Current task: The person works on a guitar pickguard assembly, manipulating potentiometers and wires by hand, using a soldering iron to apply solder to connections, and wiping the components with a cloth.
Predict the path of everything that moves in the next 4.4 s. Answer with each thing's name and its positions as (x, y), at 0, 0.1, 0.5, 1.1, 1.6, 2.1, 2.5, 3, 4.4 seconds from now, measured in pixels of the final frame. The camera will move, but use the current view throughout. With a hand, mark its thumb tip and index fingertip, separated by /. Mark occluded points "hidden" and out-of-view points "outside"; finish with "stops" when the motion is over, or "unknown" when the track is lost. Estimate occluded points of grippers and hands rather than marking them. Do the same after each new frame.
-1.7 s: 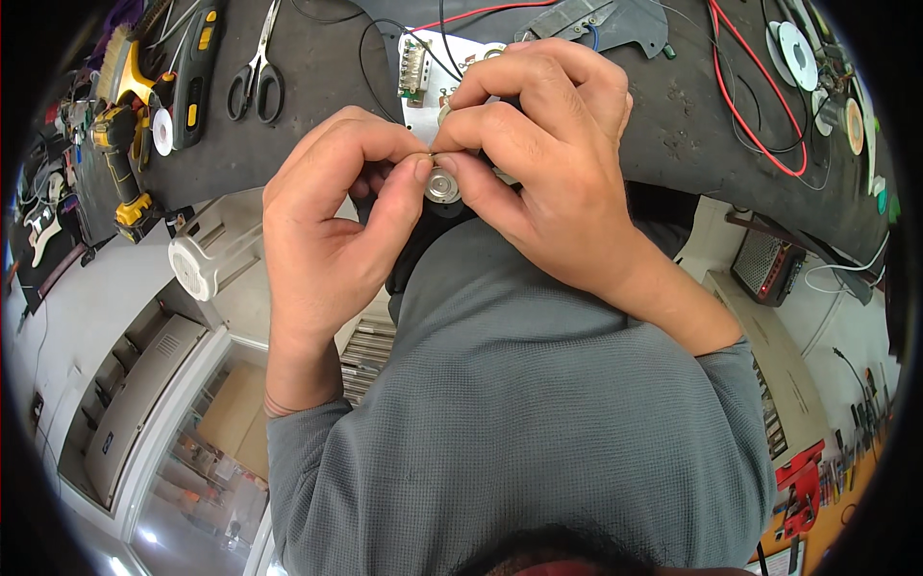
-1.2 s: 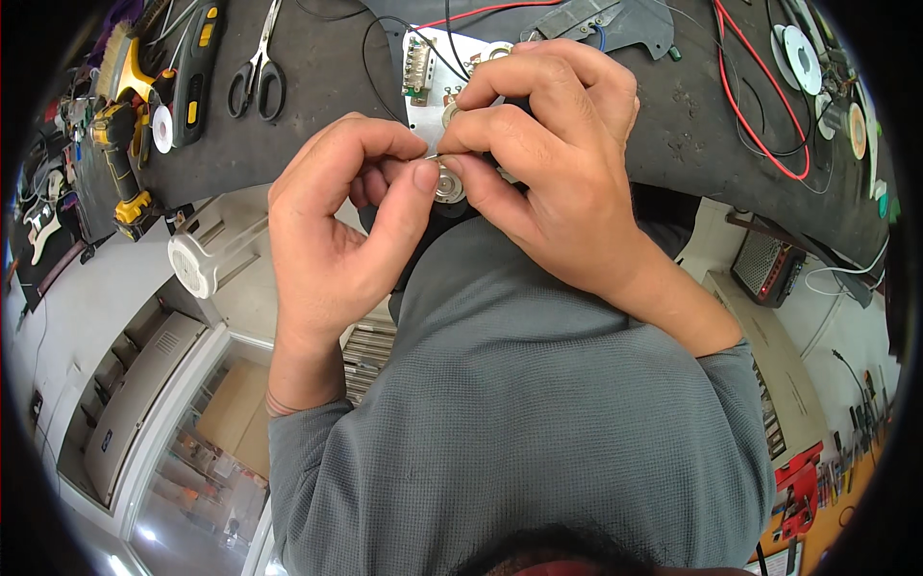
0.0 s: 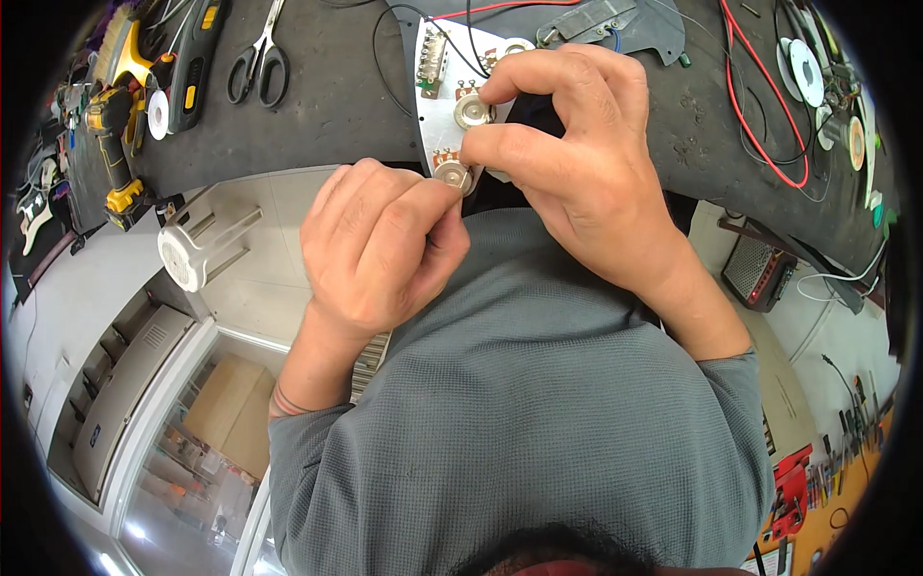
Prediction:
dark guitar pickguard with pickups and potentiometers: (483, 29) (485, 27) (493, 27) (515, 29) (521, 31) (519, 27) (519, 23) (514, 17) outside
left hand: (428, 192)/(442, 186) (427, 201)/(445, 197) (443, 219)/(453, 221) (454, 227)/(459, 227) (454, 226)/(458, 227) (455, 223)/(460, 226) (454, 225)/(460, 227) (459, 222)/(464, 221) (236, 54)/(226, 37)
right hand: (501, 168)/(484, 154) (505, 167)/(485, 155) (516, 163)/(491, 152) (534, 154)/(526, 141) (526, 160)/(488, 139) (527, 161)/(492, 147) (622, 94)/(597, 58) (622, 105)/(599, 75) (652, 280)/(650, 275)

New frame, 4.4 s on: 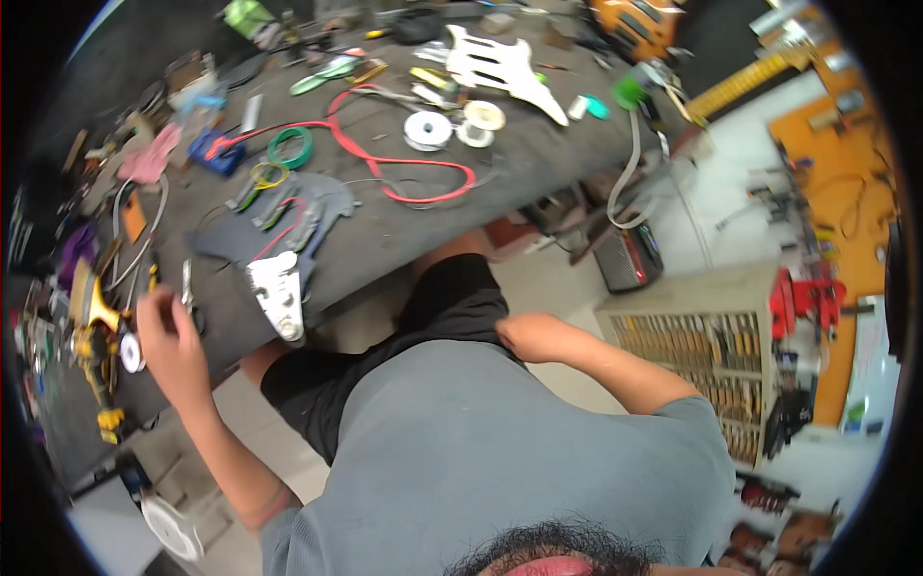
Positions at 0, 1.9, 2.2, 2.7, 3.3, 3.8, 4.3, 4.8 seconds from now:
dark guitar pickguard with pickups and potentiometers: (277, 235) (262, 226) (261, 226) (256, 228) (252, 228) (252, 229) (251, 229) (248, 235)
black-handled scissors: (189, 295) (191, 307) (191, 323) (269, 384) (264, 347) (262, 342) (211, 358) (172, 310)
left hand: (176, 300)/(169, 289) (196, 336)/(181, 307) (198, 352)/(182, 326) (293, 376)/(258, 370) (291, 349)/(260, 359) (286, 351)/(263, 357) (234, 350)/(215, 362) (181, 314)/(169, 314)
right hand: (511, 341)/(509, 339) (262, 306)/(242, 304) (263, 304)/(244, 304) (255, 309)/(240, 306) (254, 313)/(241, 305) (255, 311)/(243, 306) (254, 310)/(240, 306) (313, 240)/(296, 229)

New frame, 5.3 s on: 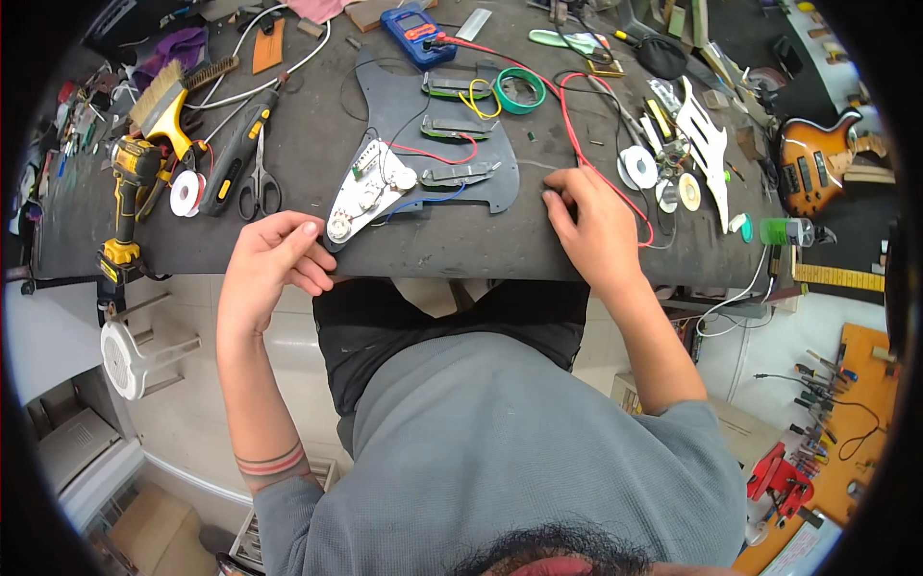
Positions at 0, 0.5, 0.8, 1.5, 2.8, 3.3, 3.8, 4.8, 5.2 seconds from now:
dark guitar pickguard with pickups and potentiometers: (411, 150) (430, 204) (427, 218) (419, 172) (402, 175) stops
orange and black soldering iron: hidden hidden hidden hidden hidden outside outside (448, 22) (448, 23)
silver solder wire: (537, 164) (537, 164) (537, 164) (537, 164) (537, 164) (534, 157) (561, 116) (564, 96) (565, 95)
left hand: (310, 221)/(324, 230) (412, 323)/(416, 327) (466, 342)/(472, 341) (485, 254)/(488, 272) unknown
right hand: (553, 198)/(557, 187) (553, 228)/(552, 219) (537, 205)/(531, 185) (628, 161)/(616, 139) (607, 264)/(610, 251) (549, 168)/(552, 158) (574, 132)/(575, 127) (577, 111)/(579, 106) (579, 110)/(581, 106)

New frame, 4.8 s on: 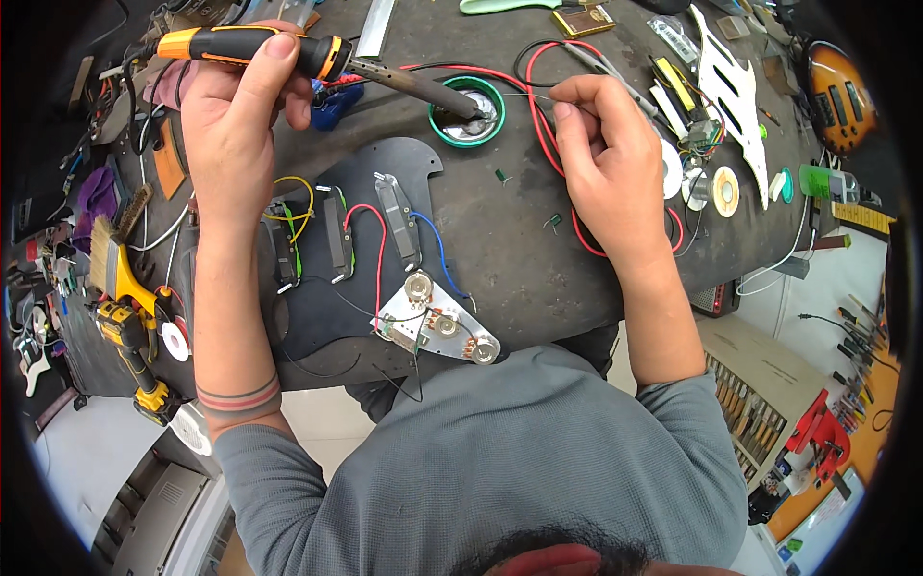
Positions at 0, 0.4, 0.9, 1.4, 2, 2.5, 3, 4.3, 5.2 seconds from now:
orange and black soldering iron: (325, 58) (327, 59) (323, 58) (327, 61) (331, 62) (275, 60) (250, 62) (328, 123) (462, 148)
silver solder wire: (538, 96) (540, 95) (541, 96) (543, 97) (541, 100) (529, 105) (513, 109) (552, 313) (620, 290)
left hand: (279, 39)/(301, 34) (283, 40)/(304, 36) (267, 42)/(290, 29) (274, 39)/(296, 37) (278, 45)/(297, 32) (213, 47)/(248, 31) (186, 60)/(224, 41) (188, 86)/(253, 44) (164, 65)/(203, 69)
right hand: (564, 110)/(565, 102) (566, 109)/(567, 101) (568, 106)/(569, 102) (565, 107)/(568, 101) (565, 110)/(569, 103) (554, 114)/(556, 107) (533, 122)/(535, 111) (563, 314)/(573, 311) (517, 318)/(480, 331)

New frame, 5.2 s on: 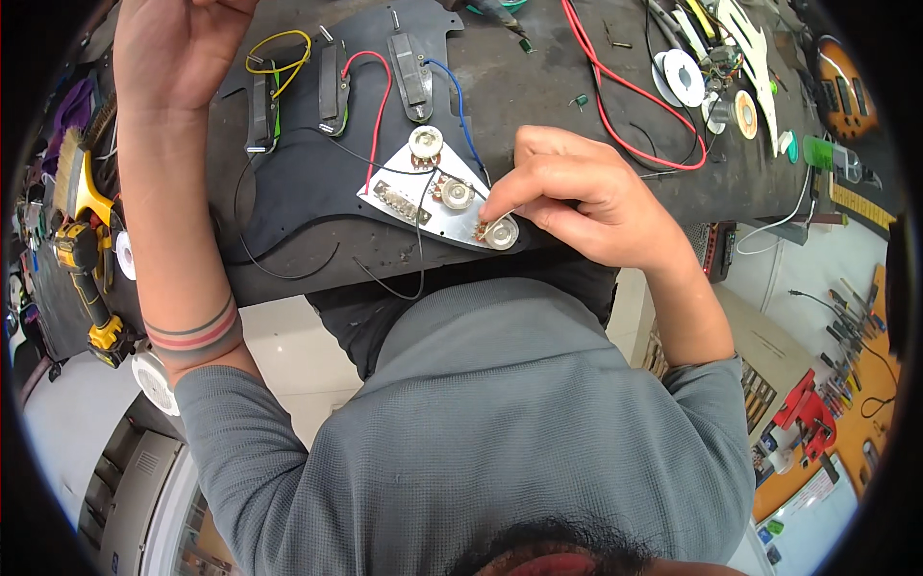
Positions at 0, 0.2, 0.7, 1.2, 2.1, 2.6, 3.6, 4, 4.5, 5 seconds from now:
orange and black soldering iron: (487, 9) (483, 14) (472, 17) (445, 25) (481, 89) (487, 96) stops
silver solder wire: (656, 176) (655, 173) (657, 172) (551, 217) (527, 229) stops
right hand: (533, 208)/(493, 212) (536, 207)/(491, 214) (527, 207)/(497, 210) (561, 225)/(540, 207) (535, 235)/(559, 229) (534, 235)/(556, 231) stops

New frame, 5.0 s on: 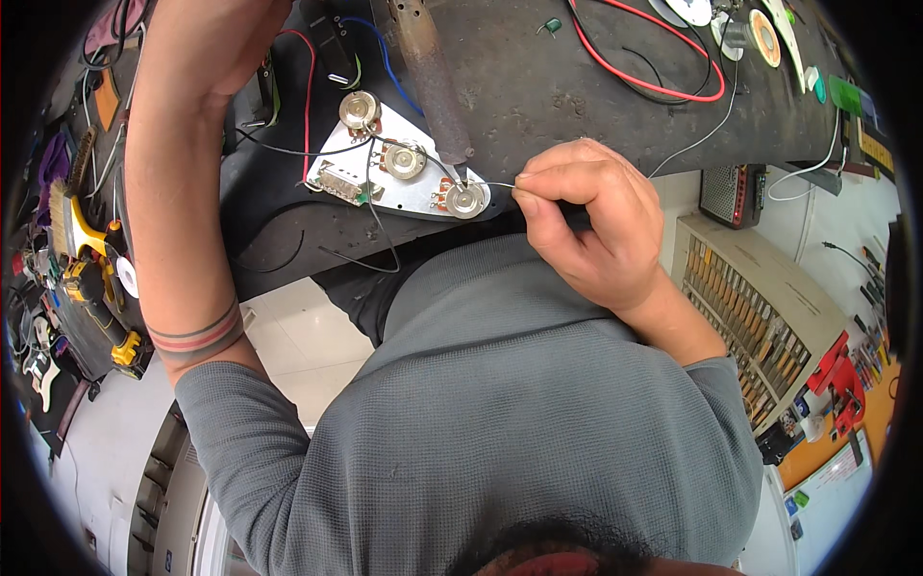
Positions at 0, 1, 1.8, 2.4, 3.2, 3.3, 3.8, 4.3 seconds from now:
orange and black soldering iron: (415, 48) (418, 46) (413, 34) hidden hidden hidden (233, 25) (252, 57)
silver solder wire: (503, 184) (513, 180) (538, 163) outside outside outside (517, 158) (501, 168)
right hand: (517, 190)/(536, 186) (524, 184)/(545, 177) (545, 173)/(567, 158) outside outside outside (545, 158)/(552, 148) (516, 169)/(537, 162)

